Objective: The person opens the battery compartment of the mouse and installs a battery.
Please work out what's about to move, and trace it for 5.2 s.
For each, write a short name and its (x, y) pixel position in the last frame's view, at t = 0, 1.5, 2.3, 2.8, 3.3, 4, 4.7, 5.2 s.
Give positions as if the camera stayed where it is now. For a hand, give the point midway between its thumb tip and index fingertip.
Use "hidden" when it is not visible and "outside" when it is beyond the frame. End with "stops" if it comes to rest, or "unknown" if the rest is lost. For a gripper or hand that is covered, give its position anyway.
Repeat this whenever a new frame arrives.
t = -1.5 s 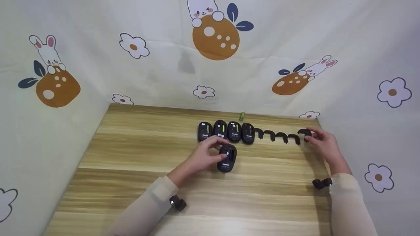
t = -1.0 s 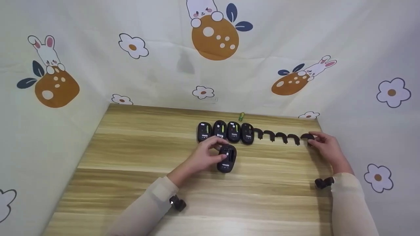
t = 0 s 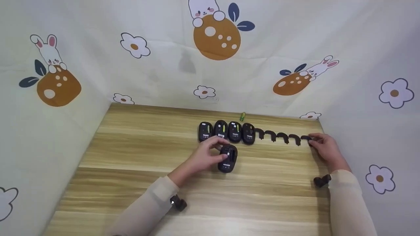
right hand: (307, 140) (270, 120) (246, 115) (240, 117) (239, 119) (241, 119) (243, 113) (245, 118)

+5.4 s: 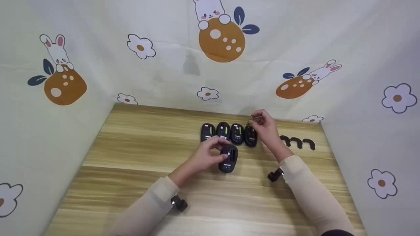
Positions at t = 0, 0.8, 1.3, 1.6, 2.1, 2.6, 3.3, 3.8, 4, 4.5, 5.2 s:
green AA battery: (250, 121) (249, 129) (243, 140) (238, 145) (236, 151) (234, 154) (235, 153) (235, 153) (235, 154) (235, 154) (234, 149)
right hand: (248, 120) (247, 129) (242, 139) (238, 144) (234, 149) (232, 152) (233, 152) (233, 151) (233, 151) (234, 151) (229, 157)

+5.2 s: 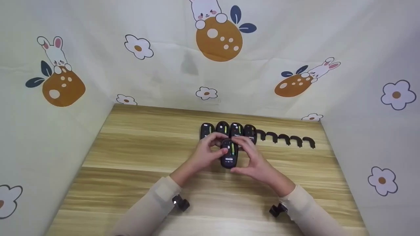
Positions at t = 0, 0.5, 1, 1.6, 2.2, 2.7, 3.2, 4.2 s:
black wireless mouse: (229, 153) (228, 151) (224, 148) (215, 145) (204, 136) (194, 132) (190, 131) (190, 133)
green AA battery: (233, 149) (232, 147) (228, 143) (219, 140) (208, 132) (198, 128) (194, 127) (194, 130)
left hand: (226, 146) (225, 146) (222, 151) (213, 146) (200, 139) (191, 134) (186, 133) (187, 136)
right hand: (228, 156) (227, 154) (223, 151) (215, 146) (204, 138) (194, 134) (190, 133) (188, 137)

